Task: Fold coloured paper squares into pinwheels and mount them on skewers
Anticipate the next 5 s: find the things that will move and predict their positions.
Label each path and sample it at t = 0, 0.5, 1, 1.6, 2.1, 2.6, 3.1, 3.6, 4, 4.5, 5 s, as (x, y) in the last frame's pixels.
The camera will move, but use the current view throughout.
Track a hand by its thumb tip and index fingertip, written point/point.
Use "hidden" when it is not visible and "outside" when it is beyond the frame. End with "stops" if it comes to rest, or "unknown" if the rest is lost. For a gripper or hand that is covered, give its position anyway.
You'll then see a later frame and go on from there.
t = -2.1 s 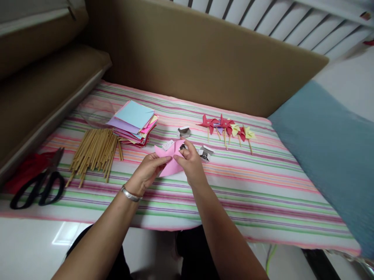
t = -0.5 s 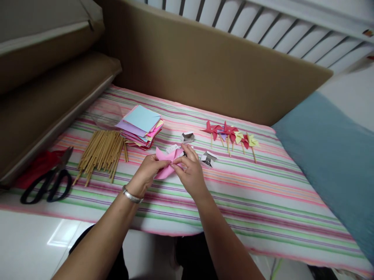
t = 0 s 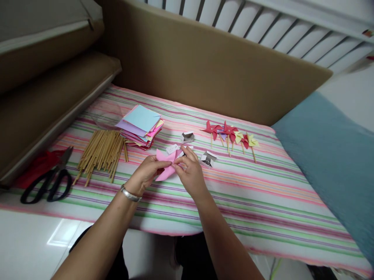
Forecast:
pink paper pinwheel: (168, 164) (170, 165) (171, 163) (171, 163) (162, 153) (159, 153) (160, 153) (163, 154) (159, 152) (165, 159) (166, 160)
left hand: (173, 163)/(173, 161) (173, 165)/(172, 164) (172, 161)/(164, 167) (175, 164)/(173, 163) (164, 155)/(161, 153) (161, 155)/(158, 151) (161, 157)/(159, 153) (162, 156)/(161, 156) (160, 154)/(158, 153) (166, 160)/(163, 158) (168, 160)/(162, 162)
right hand: (173, 164)/(173, 165) (174, 165)/(178, 147) (182, 156)/(184, 147) (172, 164)/(176, 152) (193, 154)/(190, 154) (184, 152)/(184, 152) (183, 152)/(183, 150) (183, 152)/(181, 152) (189, 152)/(187, 154) (188, 176)/(185, 173) (188, 176)/(183, 176)

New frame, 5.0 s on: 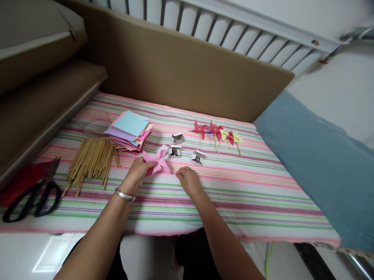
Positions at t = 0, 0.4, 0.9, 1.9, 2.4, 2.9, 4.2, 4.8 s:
pink paper pinwheel: (157, 162) (158, 160) (164, 162) (164, 164) (163, 163) (164, 164) stops
metal thumbtack: (176, 173) (166, 162) hidden hidden hidden hidden hidden hidden
left hand: (159, 162)/(153, 165) (162, 160)/(159, 161) (170, 162)/(168, 159) (169, 162)/(168, 159) (169, 161)/(167, 160) (169, 162)/(168, 160) (172, 164)/(171, 161) (171, 165)/(171, 162)
right hand: (180, 175)/(176, 176) (169, 162)/(166, 162) (170, 164)/(167, 163) (170, 163)/(169, 163) (169, 164)/(168, 163) (170, 164)/(168, 163) stops

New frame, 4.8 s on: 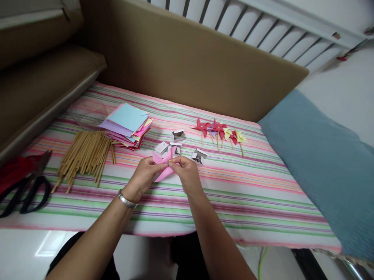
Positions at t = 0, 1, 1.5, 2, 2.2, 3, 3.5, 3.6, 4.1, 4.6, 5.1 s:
pink paper pinwheel: (164, 163) (165, 155) (143, 183) (118, 148) (100, 134) (167, 172) (164, 167) stops
wooden skewer: hidden hidden hidden (151, 182) (152, 180) (175, 157) (166, 159) (165, 159) (165, 159) stops
left hand: (170, 164)/(169, 161) (161, 158)/(157, 163) (133, 183)/(150, 172) (116, 152)/(116, 146) (106, 136)/(103, 133) (169, 172)/(166, 172) (162, 165)/(164, 165) (163, 164)/(164, 164) (163, 163)/(164, 164) stops
right hand: (169, 162)/(169, 163) (180, 155)/(181, 146) unknown

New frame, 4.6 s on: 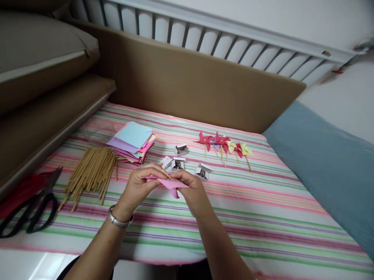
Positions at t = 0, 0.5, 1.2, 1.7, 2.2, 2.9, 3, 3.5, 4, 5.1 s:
pink paper pinwheel: (171, 184) (170, 183) (167, 183) (167, 182) (165, 181) (164, 175) (164, 174) (163, 173) (164, 172) (158, 158)
wooden skewer: (168, 176) (167, 175) (164, 175) (164, 173) hidden hidden hidden hidden (175, 192) (168, 176)
metal thumbtack: hidden hidden hidden hidden hidden hidden hidden hidden (164, 172) (158, 158)
left hand: (166, 180)/(168, 180) (165, 179)/(167, 180) (165, 179)/(164, 179) (165, 179)/(164, 179) (163, 177)/(162, 179) (164, 176)/(156, 169) (164, 176)/(156, 170) (165, 176)/(161, 159) (158, 168)/(159, 168) (141, 158)/(141, 151)

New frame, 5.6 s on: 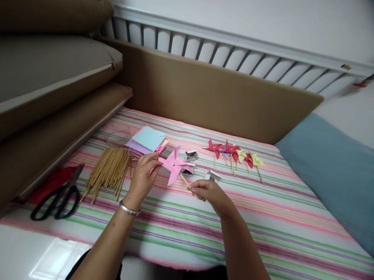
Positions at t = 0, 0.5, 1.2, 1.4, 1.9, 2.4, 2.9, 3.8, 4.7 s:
pink paper pinwheel: (174, 165) (178, 160) (172, 173) (173, 174) (170, 173) (174, 162) (176, 161) (177, 159) (175, 158)
wooden skewer: (186, 182) (190, 186) (191, 182) (193, 180) (187, 182) (187, 176) stops
metal thumbtack: (174, 165) (178, 160) (171, 173) (172, 174) (169, 173) (174, 161) (176, 160) stops
left hand: (159, 165)/(164, 165) (165, 166)/(167, 159) (165, 176)/(165, 177) (168, 179)/(168, 177) (168, 178)/(166, 176) (165, 169)/(160, 163) (163, 172)/(163, 157) (165, 169)/(167, 160) (183, 180)/(182, 180)
right hand: (190, 189)/(189, 191) (190, 186)/(188, 187) (196, 185)/(193, 185) (199, 182)/(194, 181) (194, 186)/(190, 185) (192, 180)/(190, 180) (195, 180)/(193, 179) (195, 179)/(193, 180) (192, 178)/(190, 178)

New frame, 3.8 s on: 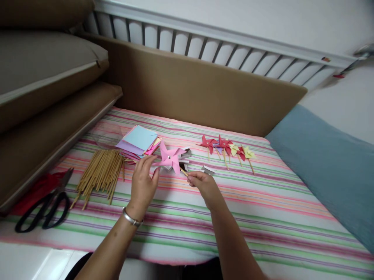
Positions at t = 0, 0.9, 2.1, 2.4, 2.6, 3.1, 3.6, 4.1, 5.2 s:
pink paper pinwheel: (169, 157) (168, 156) (165, 157) (167, 151) (161, 153) (172, 159) (179, 164) (179, 163) (180, 168)
wooden skewer: (185, 173) (183, 173) (181, 177) (174, 178) (166, 183) (168, 189) (169, 194) (169, 194) hidden
metal thumbtack: (169, 157) (168, 156) (165, 157) (167, 151) (161, 153) (171, 159) (179, 164) (179, 163) (180, 168)
left hand: (158, 168)/(159, 158) (175, 178)/(175, 178) (159, 165)/(156, 159) (169, 171)/(170, 169) (169, 171)/(170, 171) (177, 178)/(176, 170) (180, 183)/(180, 172) (179, 181)/(178, 170) (172, 182)/(175, 174)
right hand: (188, 176)/(187, 177) (185, 175)/(183, 175) (182, 178)/(181, 177) (175, 178)/(174, 176) (165, 181)/(165, 179) (180, 169)/(178, 167) (182, 169)/(181, 170) (184, 169)/(181, 169) (191, 169)/(186, 169)

